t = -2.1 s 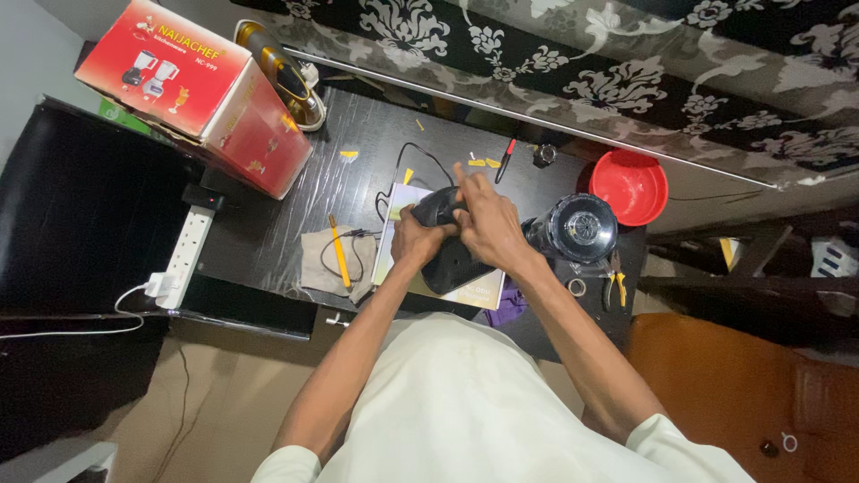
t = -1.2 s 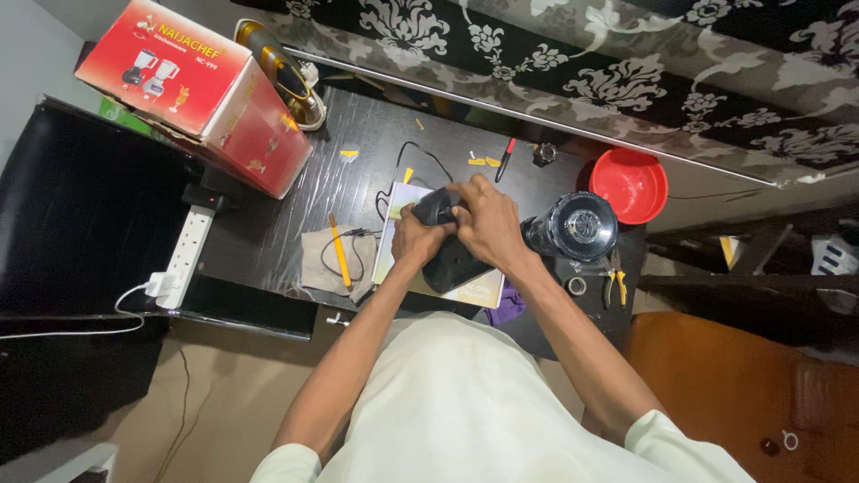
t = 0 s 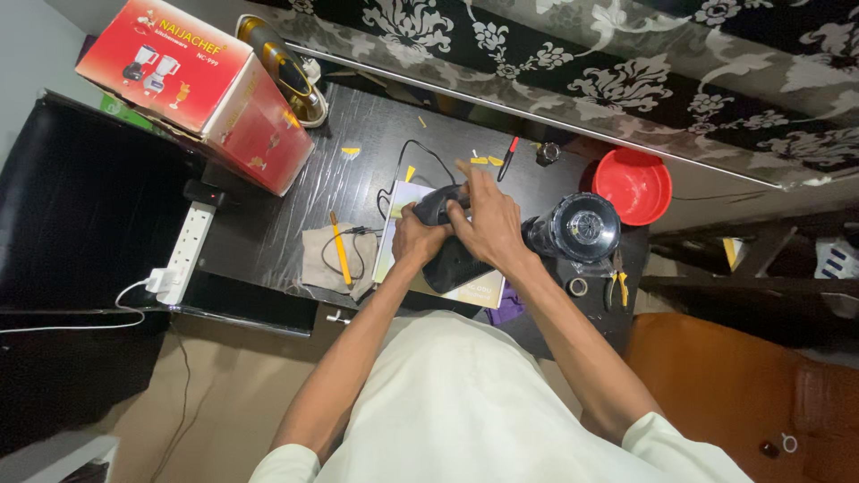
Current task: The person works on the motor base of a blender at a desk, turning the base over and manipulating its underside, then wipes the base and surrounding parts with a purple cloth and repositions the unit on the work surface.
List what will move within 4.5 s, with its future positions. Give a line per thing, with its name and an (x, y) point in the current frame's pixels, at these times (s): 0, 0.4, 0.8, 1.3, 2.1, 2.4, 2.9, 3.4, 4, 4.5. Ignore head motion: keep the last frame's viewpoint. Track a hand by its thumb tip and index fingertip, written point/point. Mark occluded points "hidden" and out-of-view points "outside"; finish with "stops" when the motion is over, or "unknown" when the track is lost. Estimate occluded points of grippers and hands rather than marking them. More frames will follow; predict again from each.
right hand: (453, 206)/(460, 169) (451, 205)/(460, 177) (446, 197)/(458, 178) (450, 204)/(458, 185) (452, 210)/(454, 185) (456, 207)/(461, 166) (453, 207)/(460, 168) (450, 203)/(461, 176) (452, 208)/(463, 173) (453, 204)/(461, 185)

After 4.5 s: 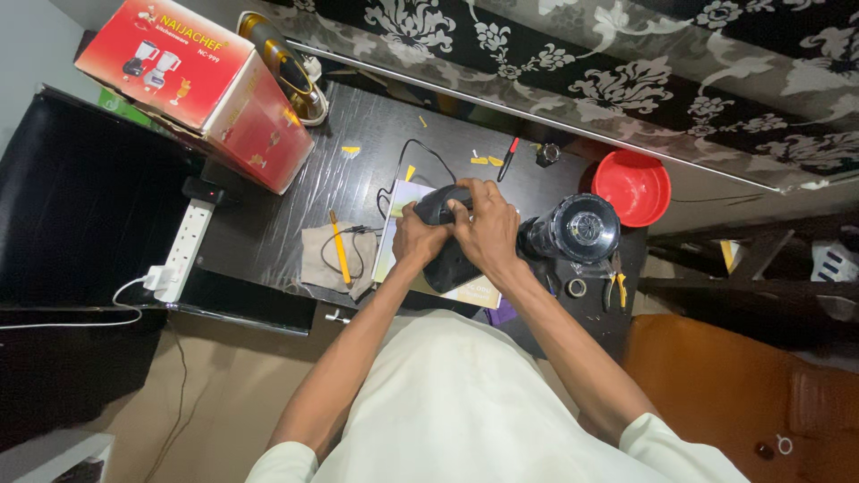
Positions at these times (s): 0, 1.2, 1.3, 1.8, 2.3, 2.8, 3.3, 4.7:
black-handled screwdriver: hidden hidden hidden hidden hidden (484, 208) (513, 200) (492, 197)
left hand: (457, 228)/(409, 203) (452, 226)/(410, 201) (453, 226)/(409, 201) (439, 225)/(410, 199) (438, 223)/(410, 199) (453, 227)/(408, 201) stops
right hand: (453, 204)/(461, 185) (450, 207)/(459, 192) (448, 206)/(458, 192) (432, 216)/(429, 190) (436, 216)/(440, 196) (475, 205)/(485, 188) (510, 197)/(520, 186) (494, 206)/(485, 186)

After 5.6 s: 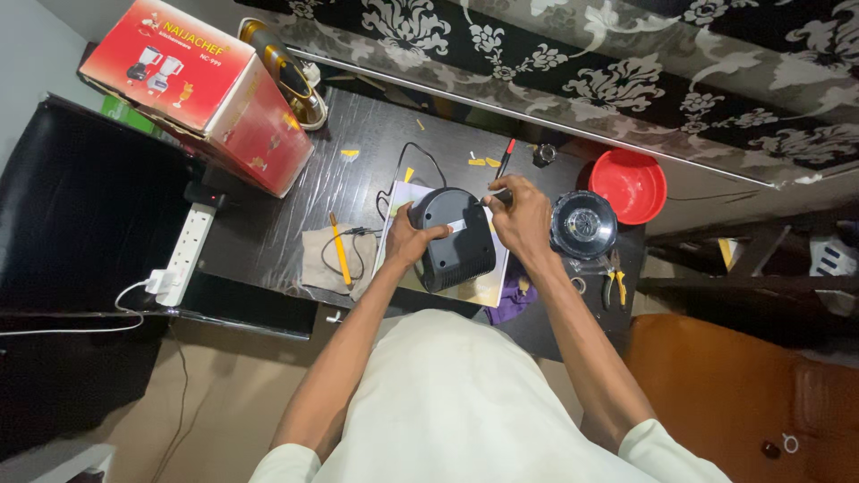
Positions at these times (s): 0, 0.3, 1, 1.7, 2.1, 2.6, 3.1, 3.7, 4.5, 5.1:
right hand: (485, 200)/(494, 189) (486, 193)/(495, 189) (490, 202)/(495, 165) (486, 193)/(495, 181) (482, 196)/(491, 182) (483, 194)/(493, 182) (487, 200)/(491, 170) (488, 204)/(485, 180) stops

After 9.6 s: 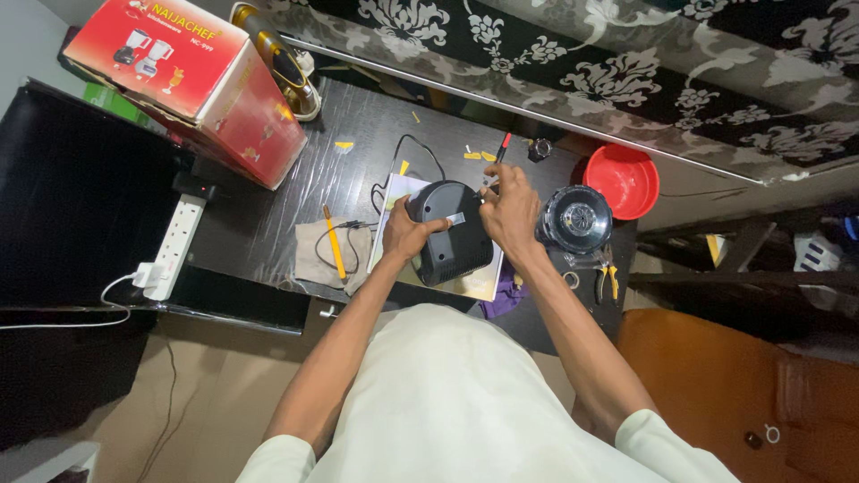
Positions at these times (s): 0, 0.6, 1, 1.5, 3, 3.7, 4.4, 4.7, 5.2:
black blender motor base: (450, 231) (449, 230) (450, 231) (449, 231) (440, 240) (433, 242) (432, 245) (451, 237) (432, 236)
black-handled screwdriver: (490, 189) (493, 190) (497, 191) (481, 195) (438, 196) (433, 200) (435, 202) (496, 213) (527, 289)
left hand: (450, 223)/(412, 195) (451, 221)/(410, 192) (450, 222)/(412, 194) (452, 223)/(409, 194) (441, 221)/(409, 190) (435, 217)/(408, 189) (441, 216)/(410, 191) (451, 225)/(409, 195) (430, 226)/(404, 202)
right hand: (485, 191)/(488, 172) (483, 190)/(497, 167) (487, 189)/(492, 169) (469, 190)/(477, 169) (428, 206)/(437, 184) (432, 210)/(434, 192) (433, 211)/(438, 192) (502, 198)/(505, 205) (520, 293)/(524, 286)

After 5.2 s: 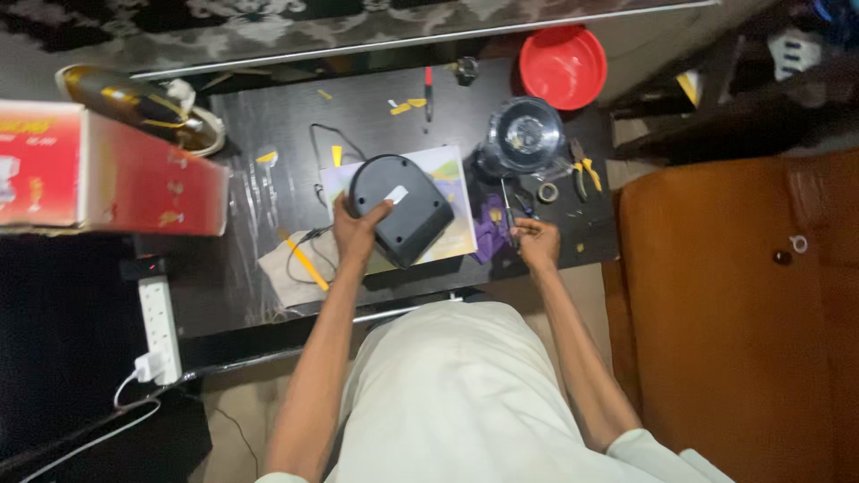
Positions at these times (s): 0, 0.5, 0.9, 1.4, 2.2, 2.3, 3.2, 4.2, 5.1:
black blender motor base: (399, 208) (381, 209) (377, 206) (371, 206) (378, 206) (380, 207) (371, 210) (391, 204) (361, 187)
purple cloth: (490, 231) (490, 231) (490, 231) (490, 231) (484, 231) (485, 230) (393, 204) (397, 176) (385, 182)
small brass wool wad: (495, 215) (489, 216) (518, 203) (540, 193) (547, 193) stops
left hand: (391, 201)/(357, 186) (371, 206)/(325, 206) (368, 204)/(328, 210) (362, 203)/(323, 209) (369, 204)/(331, 210) (368, 202)/(333, 206) (346, 208)/(380, 193) (371, 199)/(398, 186) (393, 208)/(317, 182)
right hand: (508, 222)/(510, 213) (489, 217)/(503, 212) (510, 203)/(516, 196) (543, 190)/(544, 181) (487, 206)/(486, 205) (486, 208)/(490, 200) (413, 233)/(399, 206) (415, 195)/(416, 154) (398, 203)/(388, 167)

